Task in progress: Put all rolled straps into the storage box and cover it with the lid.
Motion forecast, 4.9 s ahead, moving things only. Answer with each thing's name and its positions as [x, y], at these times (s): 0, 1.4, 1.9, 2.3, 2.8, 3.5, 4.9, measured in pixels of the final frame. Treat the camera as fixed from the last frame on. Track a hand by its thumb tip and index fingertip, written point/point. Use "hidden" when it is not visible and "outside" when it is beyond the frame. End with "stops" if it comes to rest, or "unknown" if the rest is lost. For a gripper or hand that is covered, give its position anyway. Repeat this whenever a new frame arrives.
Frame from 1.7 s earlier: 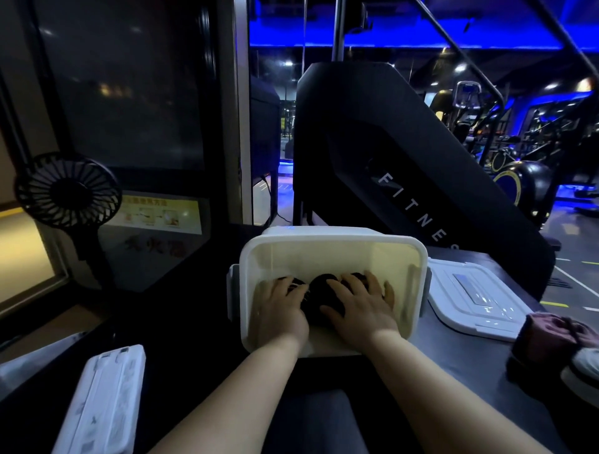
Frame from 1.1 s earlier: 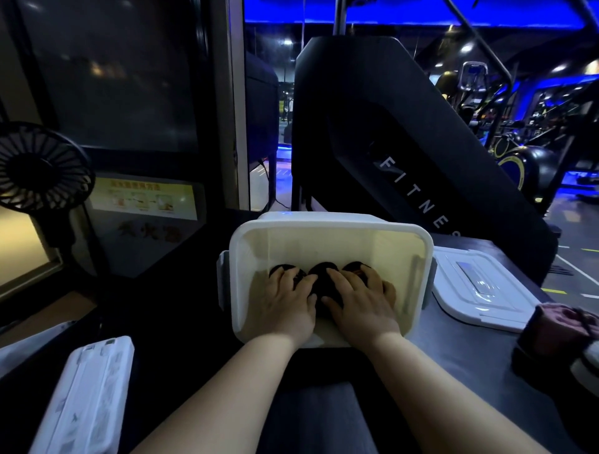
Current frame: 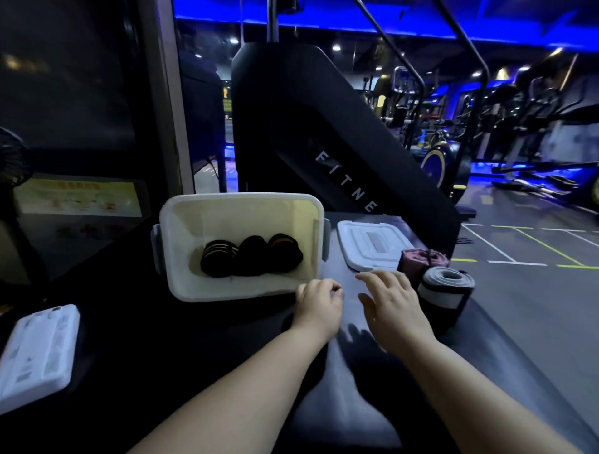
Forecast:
gray rolled strap: [445, 294] [376, 295] [309, 290] [283, 272] [268, 240] [271, 230] [269, 228]
left hand: [337, 289]/[336, 290] [358, 277]/[356, 285] [288, 273]/[293, 281] [259, 251]/[264, 250] [252, 238]/[247, 225] [264, 233]/[250, 210] [288, 260]/[264, 247]
right hand: [364, 295]/[361, 280] [390, 277]/[392, 300] [312, 274]/[324, 293] [281, 274]/[287, 262] [270, 261]/[273, 228] [276, 236]/[277, 214] [307, 266]/[300, 236]

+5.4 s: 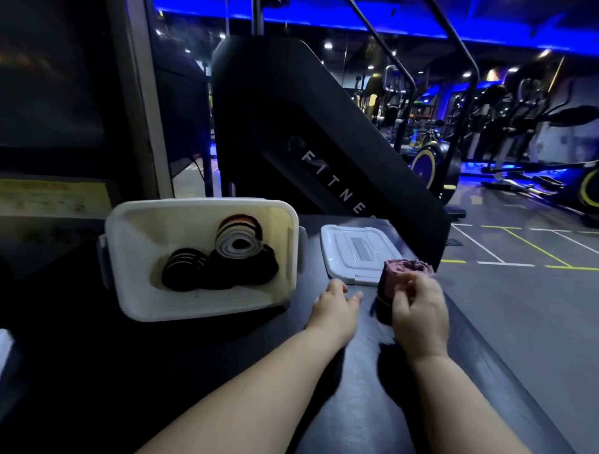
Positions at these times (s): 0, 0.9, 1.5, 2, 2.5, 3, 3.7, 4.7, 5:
pink rolled strap: [404, 280] [375, 297] [290, 304] [216, 292] [190, 245] [194, 239] [199, 239] stops
left hand: [357, 290]/[344, 291] [355, 271]/[351, 283] [261, 274]/[256, 296] [183, 266]/[189, 274] [169, 246]/[160, 237] [180, 235]/[172, 226] [209, 246]/[193, 224] stops
right hand: [401, 289]/[399, 279] [398, 279]/[385, 292] [291, 285]/[289, 297] [207, 288]/[205, 278] [181, 263]/[192, 230] [189, 250]/[197, 240] [221, 244]/[238, 220] [230, 247]/[244, 222] [228, 246]/[240, 221]

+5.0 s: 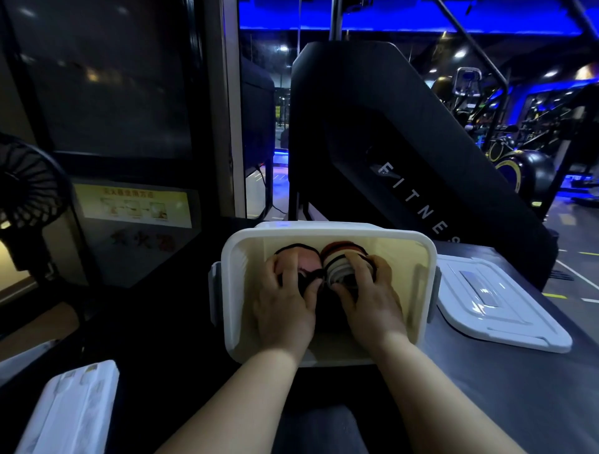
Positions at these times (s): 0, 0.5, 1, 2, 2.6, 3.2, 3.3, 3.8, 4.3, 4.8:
white plastic storage box: [327, 295] [327, 295] [330, 301] [409, 342] [399, 300] [386, 284] [386, 281] [382, 265] [379, 254] [377, 250]
gray rolled strap: [346, 265] [348, 269] [352, 273] [431, 323] [416, 300] [400, 287] [400, 288] stops
pink rolled strap: [299, 266] [296, 270] [296, 276] [354, 324] [348, 299] [341, 285] [341, 286] stops
black rolled strap with light stripes: hidden hidden [282, 316] [335, 383] [332, 341] [326, 309] stops
plain black rolled strap: hidden hidden [326, 322] [404, 395] [396, 346] [380, 308] [380, 310] stops
black rolled strap with orange stripe: hidden hidden [372, 318] [479, 404] [462, 352] [437, 312] [437, 313] [435, 318] stops
left hand: [317, 278]/[293, 250] [315, 290]/[271, 248] [247, 305]/[221, 299] [276, 303]/[260, 300] [285, 254]/[276, 224] [291, 243]/[283, 226] [294, 246]/[284, 228] [298, 248]/[285, 226] [296, 245]/[282, 229] [295, 244]/[283, 230]
right hand: [336, 281]/[350, 251] [355, 300]/[362, 267] [404, 299]/[436, 259] [527, 306]/[517, 298] [472, 266]/[474, 256] [439, 249]/[434, 258] [439, 249]/[432, 253] [438, 254]/[442, 254] [435, 251]/[438, 253] [432, 255]/[434, 253]

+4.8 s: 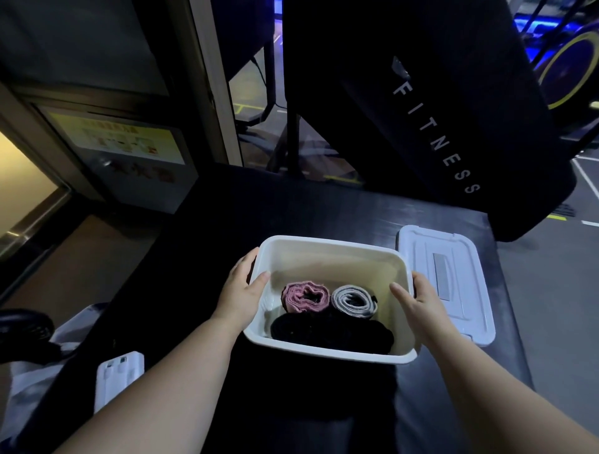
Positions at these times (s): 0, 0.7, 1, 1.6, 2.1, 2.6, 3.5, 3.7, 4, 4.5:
white box lid with gray handle: [446, 280] [446, 280] [446, 280] [461, 282] [465, 290] [523, 292] [374, 247] [349, 259] [337, 279] [335, 289]
left hand: [265, 271]/[257, 247] [382, 266]/[364, 255] [476, 289]/[457, 278] [453, 309]/[431, 294] [441, 312]/[409, 295] [488, 313]/[469, 308] [274, 230]/[258, 231] [257, 265]/[256, 261] [254, 289]/[243, 291] [254, 307]/[245, 304]
right hand: [390, 283]/[394, 278] [453, 287]/[454, 275] [505, 308]/[504, 297] [498, 320]/[499, 310] [486, 329]/[515, 318] [564, 346]/outside [476, 290]/[491, 270] [449, 282]/[461, 255] [415, 299]/[435, 277] [407, 308]/[419, 285]

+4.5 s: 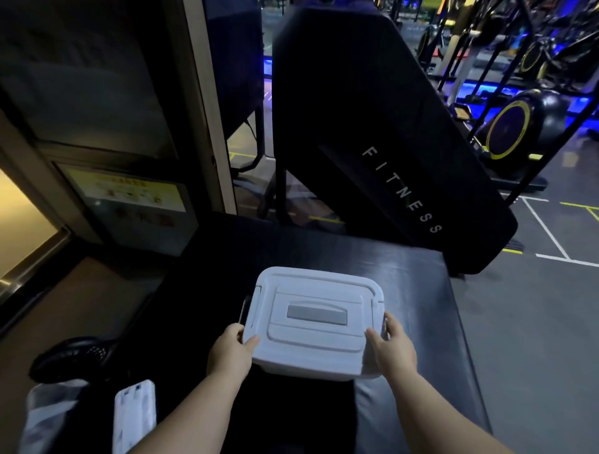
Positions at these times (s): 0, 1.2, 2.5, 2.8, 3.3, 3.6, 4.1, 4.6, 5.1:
white plastic storage box: [315, 335] [315, 335] [315, 335] [315, 335] [315, 335] [315, 335] [316, 337] [332, 312] [345, 280]
white box lid with gray handle: [316, 318] [315, 321] [314, 321] [315, 322] [315, 323] [314, 323] [315, 322] [332, 297] [345, 265]
left hand: [254, 334]/[246, 333] [250, 328]/[235, 308] [259, 323]/[243, 312] [257, 322]/[246, 312] [258, 322]/[246, 308] [258, 322]/[245, 307] [257, 323]/[244, 304] [279, 297]/[265, 280] [298, 264]/[285, 250]
right hand: [370, 331]/[379, 313] [366, 333]/[379, 315] [363, 330]/[378, 341] [364, 330]/[377, 340] [363, 331]/[378, 338] [365, 329]/[380, 341] [364, 334]/[375, 338] [380, 313]/[387, 310] [388, 280]/[393, 283]

